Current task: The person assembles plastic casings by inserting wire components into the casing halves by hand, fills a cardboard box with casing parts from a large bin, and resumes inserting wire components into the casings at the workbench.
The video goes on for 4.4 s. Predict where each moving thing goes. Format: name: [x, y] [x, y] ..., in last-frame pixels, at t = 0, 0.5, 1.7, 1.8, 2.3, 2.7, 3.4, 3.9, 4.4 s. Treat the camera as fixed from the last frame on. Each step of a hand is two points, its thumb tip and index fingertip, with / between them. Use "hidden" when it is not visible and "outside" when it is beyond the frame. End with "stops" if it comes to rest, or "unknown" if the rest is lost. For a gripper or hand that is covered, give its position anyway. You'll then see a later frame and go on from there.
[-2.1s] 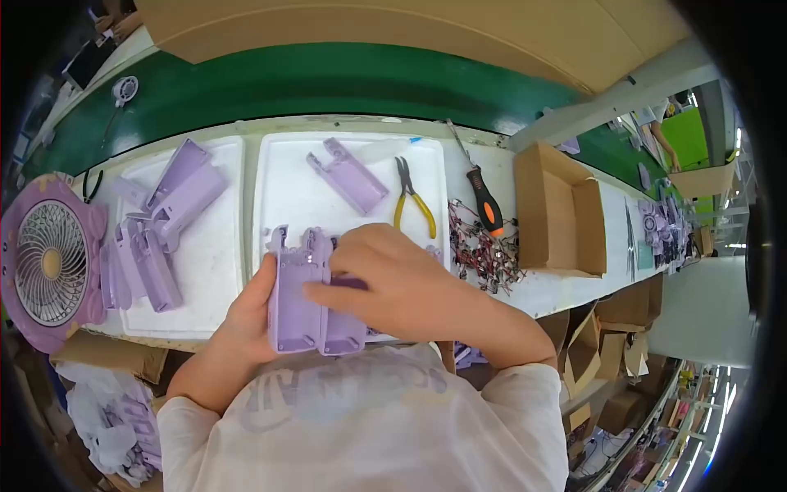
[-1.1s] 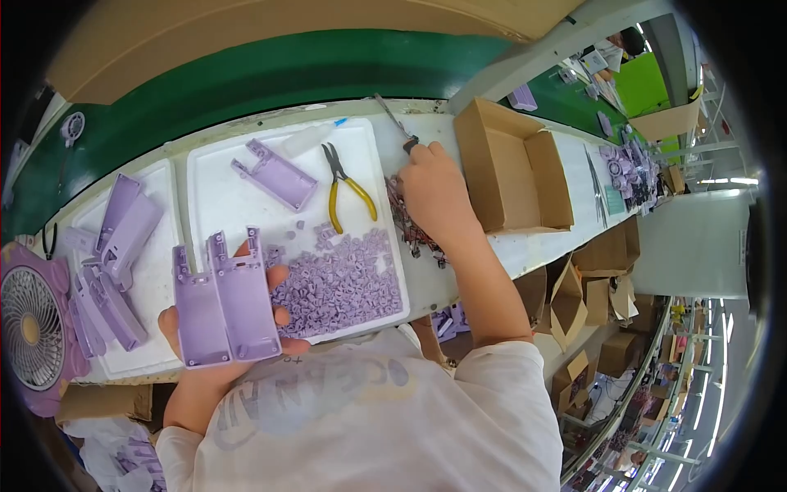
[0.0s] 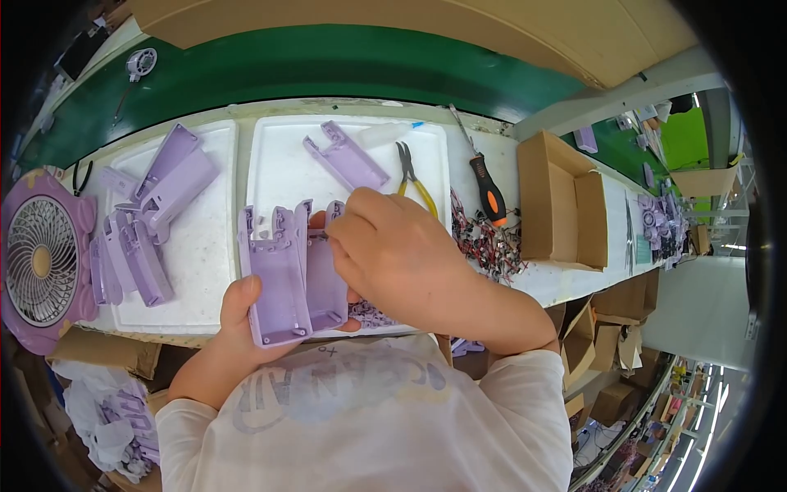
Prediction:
purple plastic casing half: [277, 280] [278, 271] [264, 263] [261, 270] [220, 280] [188, 293] [207, 296] [280, 285] [287, 278]
purple plastic casing half: [325, 271] [327, 266] [312, 259] [309, 262] [260, 278] [229, 277] [250, 283] [332, 283] [336, 280]
small component with red wire: [330, 240] [329, 239] [299, 220] [289, 223] [252, 234] [223, 244] [244, 254] [332, 259] [341, 251]
small component with red wire: hidden hidden hidden hidden hidden hidden [456, 180] [396, 229] [373, 219]
left hand: [245, 274]/[325, 231] [244, 258]/[326, 229] [226, 257]/[313, 228] [230, 271]/[311, 231] [201, 283]/[254, 236] [158, 291]/[229, 228] [177, 291]/[253, 232] [262, 285]/[336, 246] [266, 272]/[341, 249]
right hand: [351, 247]/[348, 239] [348, 247]/[349, 237] [337, 254]/[323, 229] [331, 255]/[320, 232] [275, 267]/[271, 249] [433, 185]/[437, 181] [453, 188]/[453, 187] [402, 243]/[400, 219] [367, 239]/[360, 229]

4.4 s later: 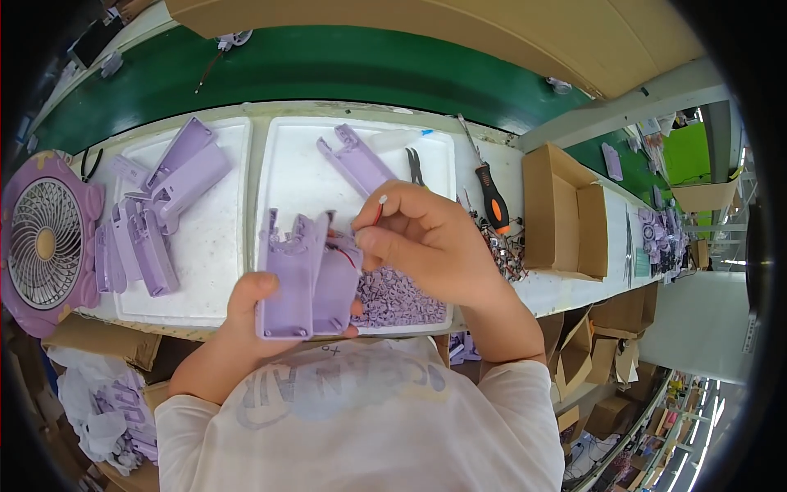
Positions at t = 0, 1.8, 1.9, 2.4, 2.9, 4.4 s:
purple plastic casing half: [287, 278] [273, 268] [271, 271] [252, 260] [267, 235] [253, 292]
purple plastic casing half: [336, 280] [401, 77] [401, 77] [412, 78] [310, 222] [304, 324]
small component with red wire: [373, 219] [303, 268] [308, 287] [285, 248] hidden [296, 208]
left hand: [265, 272]/[340, 249] [289, 281]/[308, 251] [278, 287]/[306, 260] [262, 256]/[275, 235] [313, 249]/[302, 212] [274, 325]/[311, 260]
right hand: [367, 239]/[359, 229] [301, 291]/[295, 268] [316, 298]/[297, 277] [416, 81]/[427, 78] [349, 225]/[350, 184] [335, 307]/[316, 276]

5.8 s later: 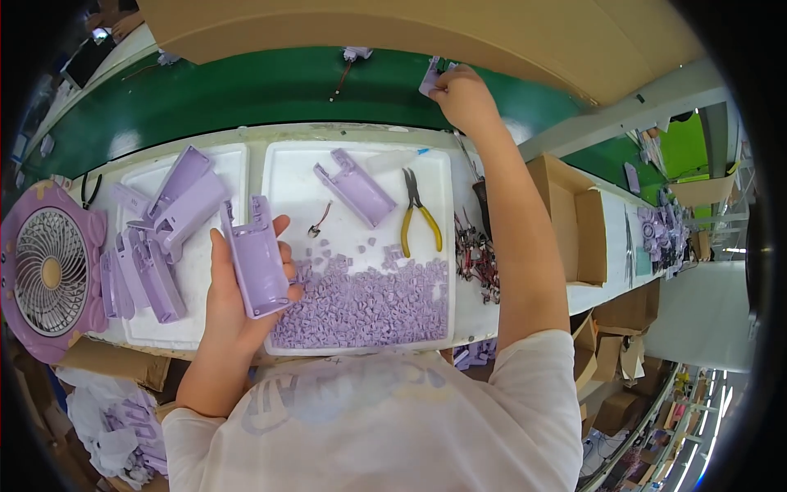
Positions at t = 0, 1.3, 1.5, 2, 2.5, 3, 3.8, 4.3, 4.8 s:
purple plastic casing half: [256, 261] [285, 293] [287, 296] [302, 318] [303, 319] [306, 317] [306, 311] [303, 278] [383, 85]
purple plastic casing half: [437, 79] [508, 103] stops
small component with red wire: [320, 221] [317, 276] [317, 286] hidden hidden hidden [295, 272] [294, 250] hidden
left hand: [215, 230]/[284, 221] [295, 280]/[306, 256] [301, 289]/[314, 261] [318, 328]/[334, 295] [317, 332]/[337, 300] [314, 331]/[340, 299] [309, 313]/[334, 280] [298, 255]/[333, 236] [322, 196]/[345, 178]
right hand: [433, 93]/[436, 89] [323, 291]/[319, 280] [321, 291]/[314, 281] [318, 282]/[316, 278] [320, 291]/[322, 285] [320, 292]/[315, 285] [312, 272]/[308, 259] [339, 331]/[335, 308] [393, 99]/[388, 94]

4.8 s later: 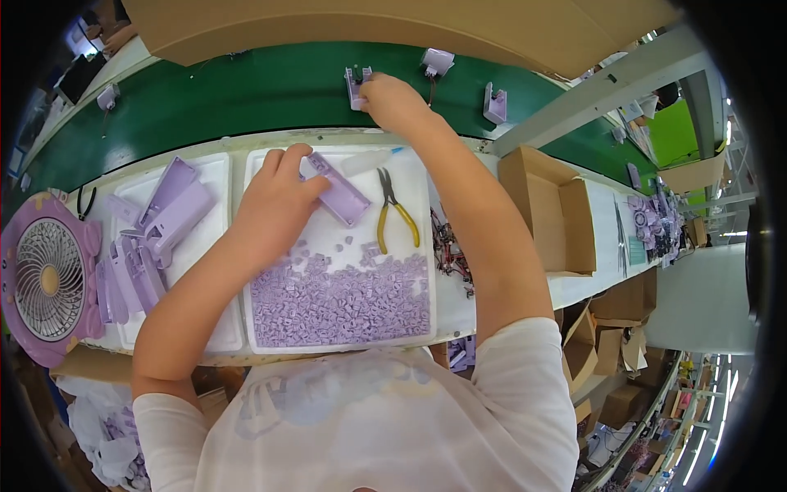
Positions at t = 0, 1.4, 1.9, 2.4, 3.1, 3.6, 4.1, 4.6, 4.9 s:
purple plastic casing half: [358, 89] [444, 104] stops
purple plastic casing half: [336, 191] [286, 287] [273, 285] [276, 288] [307, 291] [306, 285] [310, 288] [310, 277] [308, 277]
small component with red wire: hidden hidden [329, 256] [323, 259] [316, 262] [309, 266] [307, 253] [301, 248] [296, 251]
left hand: [301, 199]/[322, 180] [264, 246]/[308, 237] [259, 251]/[295, 241] [262, 242]/[300, 254] [276, 247]/[327, 262] [276, 241]/[322, 253] [282, 240]/[326, 251] [273, 234]/[324, 244] [270, 234]/[322, 241]
right hand: [369, 101]/[364, 97] [367, 240]/[372, 229] [341, 268]/[347, 255] [323, 261]/[321, 254] [320, 266]/[314, 251] [315, 267]/[303, 253] [324, 260]/[308, 238] [314, 250]/[304, 226] [308, 254]/[296, 235]

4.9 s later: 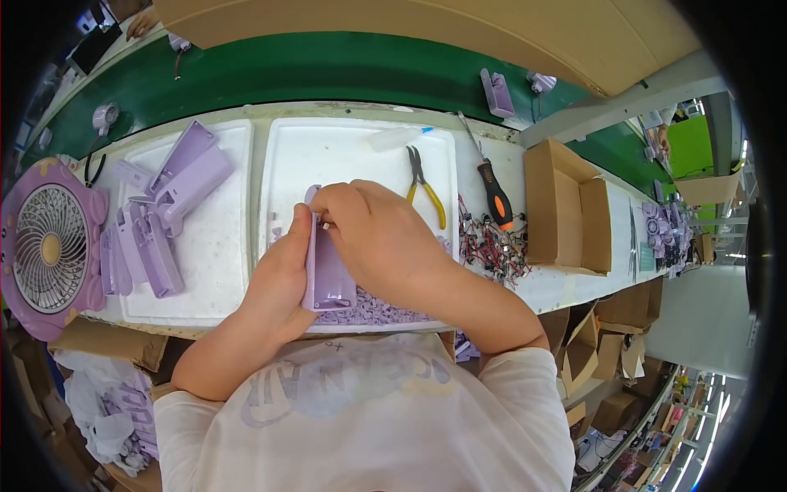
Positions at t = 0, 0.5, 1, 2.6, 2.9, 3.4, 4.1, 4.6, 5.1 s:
purple plastic casing half: [330, 253] [316, 216] [325, 78] [144, 359] stops
small component with red wire: [325, 224] [318, 179] hidden hidden hidden hidden hidden hidden hidden
shallow cardboard box: [567, 208] [567, 208] [567, 208] [95, 404] [130, 390] [139, 380] stops
bunch of purple casing halves: hidden hidden hidden hidden hidden [164, 432] [170, 436] [171, 439] [153, 453]
left hand: [297, 204]/[349, 216] [309, 156]/[347, 188] [322, 48]/[321, 65] outside [153, 455]/[149, 461] [166, 450]/[182, 455] [167, 453]/[179, 446] [164, 451]/[169, 446] [143, 464]/[148, 457]
right hand: [337, 228]/[327, 207] [404, 231]/[402, 197] [584, 270]/[570, 272] [122, 428]/[82, 372] [120, 385]/[112, 352] [150, 444]/[155, 435] [148, 438]/[169, 437] [160, 444]/[175, 443] [151, 460]/[152, 455]

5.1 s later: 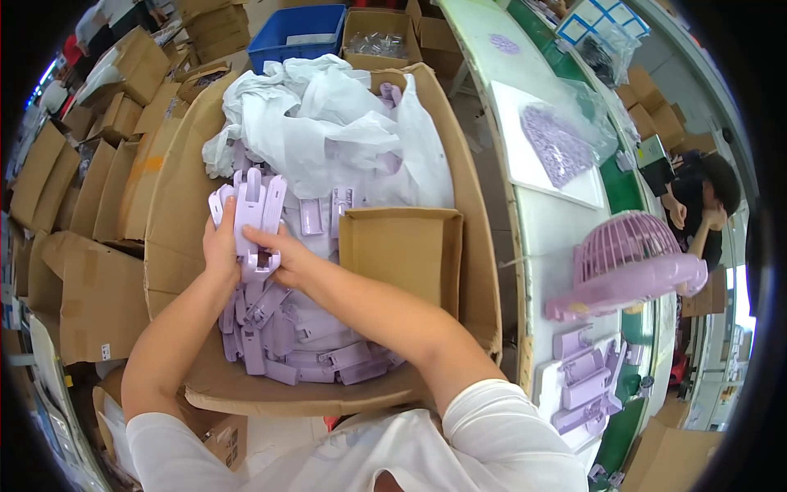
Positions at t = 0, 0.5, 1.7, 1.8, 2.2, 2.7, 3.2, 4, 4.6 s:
shallow cardboard box: [401, 264] [401, 264] [401, 264] [401, 264] [401, 264] [401, 264] [396, 271] [355, 257] [573, 471]
bunch of purple casing halves: [250, 218] [409, 247] [396, 272] [396, 272] [396, 272] [396, 272] [395, 277] [349, 264] [570, 476]
bunch of purple casing halves: [256, 320] hidden [262, 298] [257, 298] [285, 288] [393, 244] [407, 251] [372, 221] [606, 432]
left hand: [232, 197]/[238, 200] [386, 226]/[386, 232] [253, 291]/[246, 285] [253, 293]/[246, 286] [275, 284]/[273, 270] [347, 213]/[332, 205] [333, 270]/[333, 265] [287, 275]/[293, 267] [480, 482]/[499, 449]
right hand: [249, 229]/[248, 218] [408, 241]/[398, 240] [256, 300]/[263, 300] [258, 302]/[264, 299] [293, 297]/[292, 296] [431, 257]/[427, 251] [451, 326]/[454, 305] [422, 316]/[420, 272] outside/[586, 459]

